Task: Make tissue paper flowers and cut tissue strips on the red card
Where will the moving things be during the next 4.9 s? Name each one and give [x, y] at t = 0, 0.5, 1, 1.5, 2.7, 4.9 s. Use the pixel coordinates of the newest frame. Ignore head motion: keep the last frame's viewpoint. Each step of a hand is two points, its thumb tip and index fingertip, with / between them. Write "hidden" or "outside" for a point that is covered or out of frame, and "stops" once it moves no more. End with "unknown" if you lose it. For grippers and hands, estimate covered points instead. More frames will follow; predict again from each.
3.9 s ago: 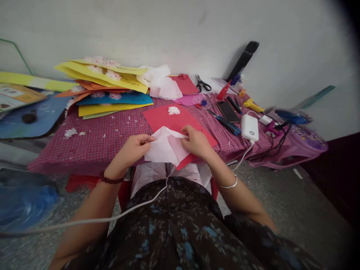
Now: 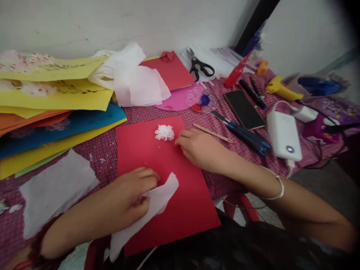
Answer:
pale pink tissue sheet: [149, 210] [152, 208] [151, 193] [132, 179] [133, 182] hidden
left hand: [144, 197]/[152, 199] [147, 196]/[152, 199] [152, 182]/[154, 182] [139, 148]/[145, 145] [151, 145]/[147, 148] unknown
right hand: [183, 145]/[177, 150] [178, 135]/[166, 138] [182, 130]/[177, 132] [194, 135]/[184, 136] [182, 136]/[180, 136] [170, 201]/[162, 173]

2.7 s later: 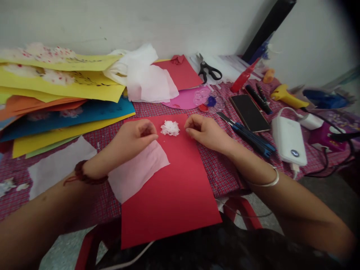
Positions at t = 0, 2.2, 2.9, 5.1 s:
pale pink tissue sheet: [138, 170] hidden outside outside
right hand: [189, 131]/[187, 131] [175, 188]/[167, 164] [174, 250]/[159, 198] unknown

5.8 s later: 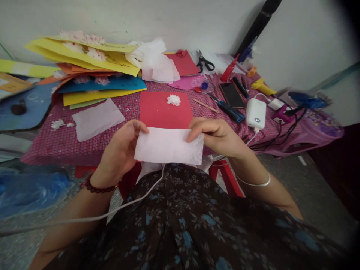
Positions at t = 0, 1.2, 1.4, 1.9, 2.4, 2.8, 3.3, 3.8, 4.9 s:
pale pink tissue sheet: [169, 146] [158, 132] [160, 129] [160, 124] [164, 128] [164, 132] [164, 132] [168, 142] [168, 144]
left hand: [148, 135]/[146, 133] [151, 124]/[154, 121] [163, 136]/[156, 122] [166, 130]/[164, 133] [141, 119]/[143, 119] [160, 130]/[159, 128] [145, 135]/[141, 126] [135, 130]/[139, 139] [151, 149]/[143, 142]
right hand: [192, 139]/[190, 146] [165, 138]/[161, 135] [165, 141]/[161, 129] [161, 141]/[161, 132] [177, 121]/[180, 125] [178, 125]/[179, 126] [185, 128]/[182, 124] [196, 129]/[195, 135] [191, 135]/[191, 140]

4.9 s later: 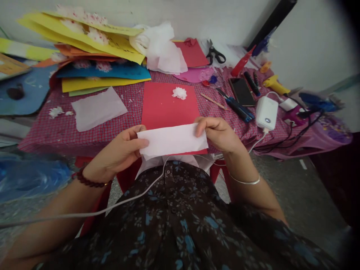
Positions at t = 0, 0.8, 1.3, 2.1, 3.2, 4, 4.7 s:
pale pink tissue sheet: [172, 140] [165, 128] [164, 130] [160, 93] [161, 106] [161, 108] [162, 108]
left hand: [154, 145]/[146, 136] [157, 126]/[177, 132] [170, 128]/[168, 115] [154, 101]/[153, 96] [153, 99]/[144, 103] [147, 101]/[143, 104] [138, 100]/[135, 110]
right hand: [197, 131]/[197, 137] [182, 127]/[188, 123] [184, 140]/[185, 122] [171, 86]/[173, 88] [177, 99]/[178, 108] [181, 105]/[178, 107] [185, 107]/[184, 107]

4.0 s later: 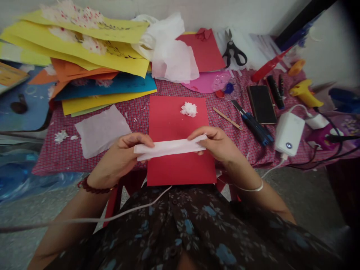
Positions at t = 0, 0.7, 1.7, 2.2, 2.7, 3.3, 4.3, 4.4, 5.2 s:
pale pink tissue sheet: [170, 148] [171, 147] [153, 128] [166, 129] [166, 140] [177, 141] [166, 143] [156, 119] [172, 135]
left hand: [155, 149]/[151, 145] [145, 143]/[143, 152] [159, 134]/[156, 127] [169, 139]/[164, 126] [173, 140]/[166, 135] [175, 151]/[174, 153] [173, 136]/[170, 131] [159, 117]/[158, 113] [153, 132]/[155, 127]

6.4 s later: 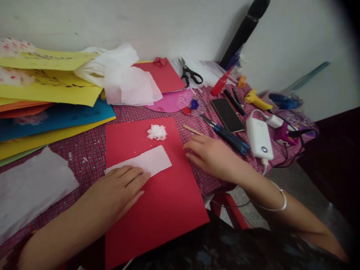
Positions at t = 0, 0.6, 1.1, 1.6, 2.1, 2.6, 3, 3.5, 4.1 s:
pale pink tissue sheet: [139, 166] [147, 165] [143, 166] [147, 167] [150, 167] [149, 167] [145, 170] [148, 173] [146, 173]
blue and black utility knife: [228, 136] [222, 129] [224, 128] [201, 145] [194, 156] [192, 163] [191, 169] [195, 174] [195, 172]
left hand: [141, 184]/[150, 179] [155, 158]/[156, 155] [149, 153]/[147, 158] [147, 155]/[154, 152] [152, 156]/[153, 151] [157, 156]/[159, 152] [175, 195]/[178, 157] [173, 182]/[178, 154] [167, 151]/[171, 148]
right hand: [187, 152]/[185, 154] [224, 133]/[223, 129] [226, 136]/[227, 128] [210, 152]/[204, 143] [204, 157]/[195, 153] [204, 166]/[195, 161] [204, 173]/[195, 168] [208, 178]/[198, 173] [206, 176]/[194, 169]

